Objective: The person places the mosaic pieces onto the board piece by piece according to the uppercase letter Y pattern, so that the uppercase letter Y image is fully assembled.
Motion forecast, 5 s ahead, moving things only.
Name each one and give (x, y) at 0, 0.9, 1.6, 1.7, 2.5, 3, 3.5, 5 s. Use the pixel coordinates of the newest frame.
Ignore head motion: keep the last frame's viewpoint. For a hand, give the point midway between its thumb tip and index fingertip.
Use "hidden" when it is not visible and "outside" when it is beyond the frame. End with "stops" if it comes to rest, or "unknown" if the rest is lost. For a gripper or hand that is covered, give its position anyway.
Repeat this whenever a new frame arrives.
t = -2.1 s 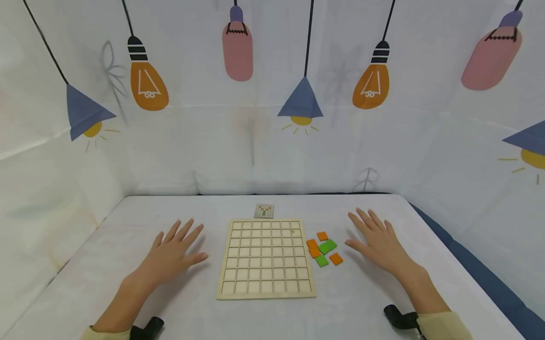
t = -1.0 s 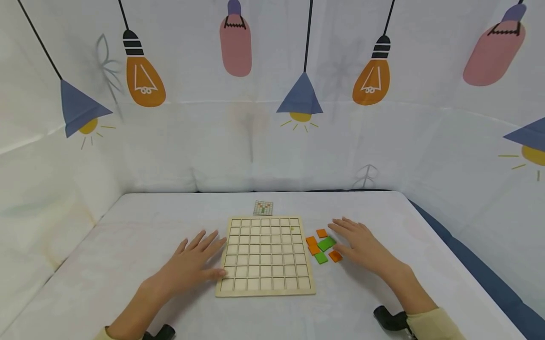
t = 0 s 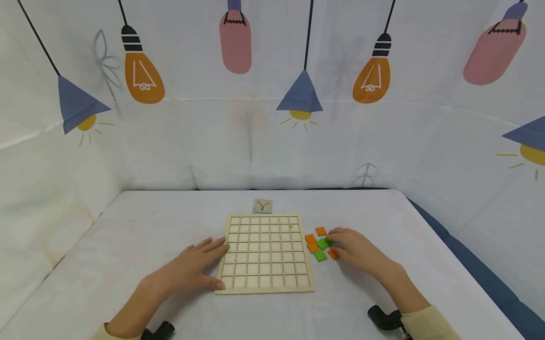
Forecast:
green square mosaic tile: (329, 241) (329, 242) (329, 240) (329, 240) (332, 240) (331, 239) (329, 235) (308, 238)
right hand: (332, 249) (331, 248) (330, 246) (330, 246) (333, 246) (332, 245) (330, 241) (311, 245)

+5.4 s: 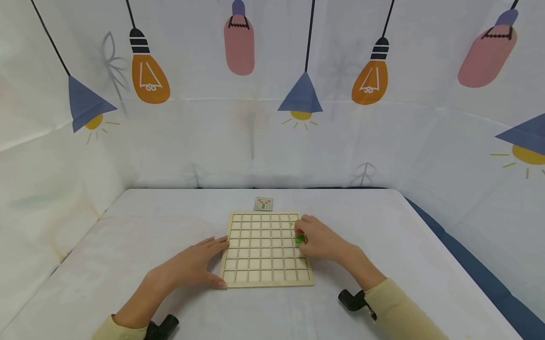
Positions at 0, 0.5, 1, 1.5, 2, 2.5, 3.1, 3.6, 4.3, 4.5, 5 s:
green square mosaic tile: (301, 239) (291, 243) (285, 247) (279, 252) (274, 257) (271, 261) (269, 263) stops
right hand: (304, 245) (296, 249) (288, 253) (282, 259) (274, 264) (272, 268) (269, 271) stops

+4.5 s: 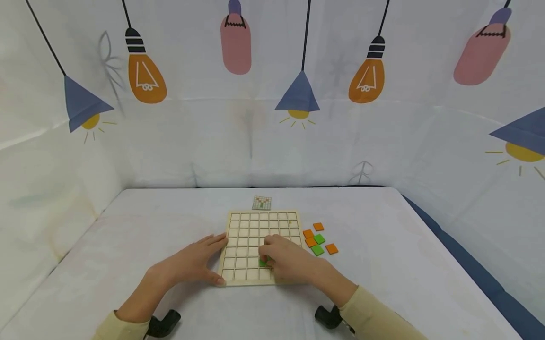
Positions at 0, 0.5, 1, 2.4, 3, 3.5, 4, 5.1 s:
right hand: (265, 269) (265, 269) (266, 269) (299, 249) (310, 245) (317, 244) (323, 247) (322, 245)

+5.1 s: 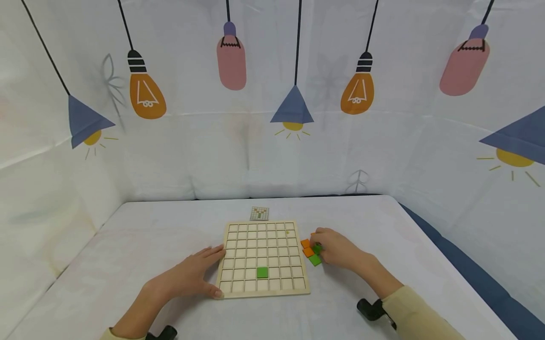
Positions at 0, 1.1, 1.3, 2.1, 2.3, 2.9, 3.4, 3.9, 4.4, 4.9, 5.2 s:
green square mosaic tile: (318, 248) (317, 249) (317, 249) (317, 249) (317, 248) (315, 248) (312, 249) (307, 249) (300, 249) (289, 252) (286, 252)
right hand: (320, 254) (319, 256) (319, 256) (319, 255) (319, 253) (316, 255) (313, 255) (308, 255) (301, 256) (292, 258) (288, 258)

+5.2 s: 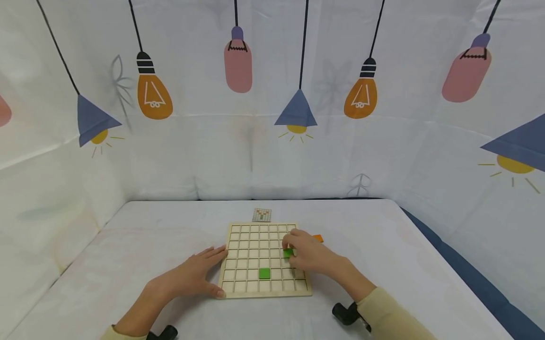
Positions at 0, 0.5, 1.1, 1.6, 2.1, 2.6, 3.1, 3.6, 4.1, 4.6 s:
green square mosaic tile: (289, 253) (284, 254) (278, 258) (273, 259) (269, 261) (268, 262) stops
right hand: (290, 259) (285, 260) (279, 263) (273, 265) (270, 267) (267, 268) (265, 268) (264, 268) (266, 267) (271, 267)

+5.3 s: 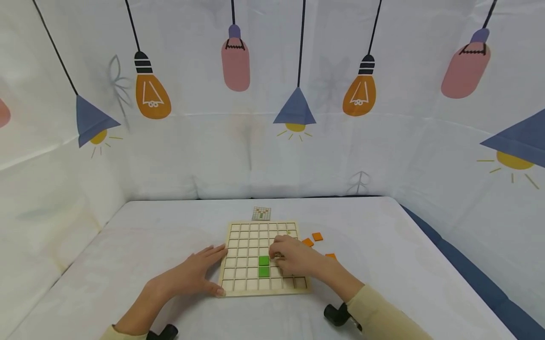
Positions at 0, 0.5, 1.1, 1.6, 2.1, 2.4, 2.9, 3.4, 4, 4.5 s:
right hand: (273, 265) (281, 265) (286, 266) (295, 265) (302, 264) (306, 264) (312, 264) (316, 265) stops

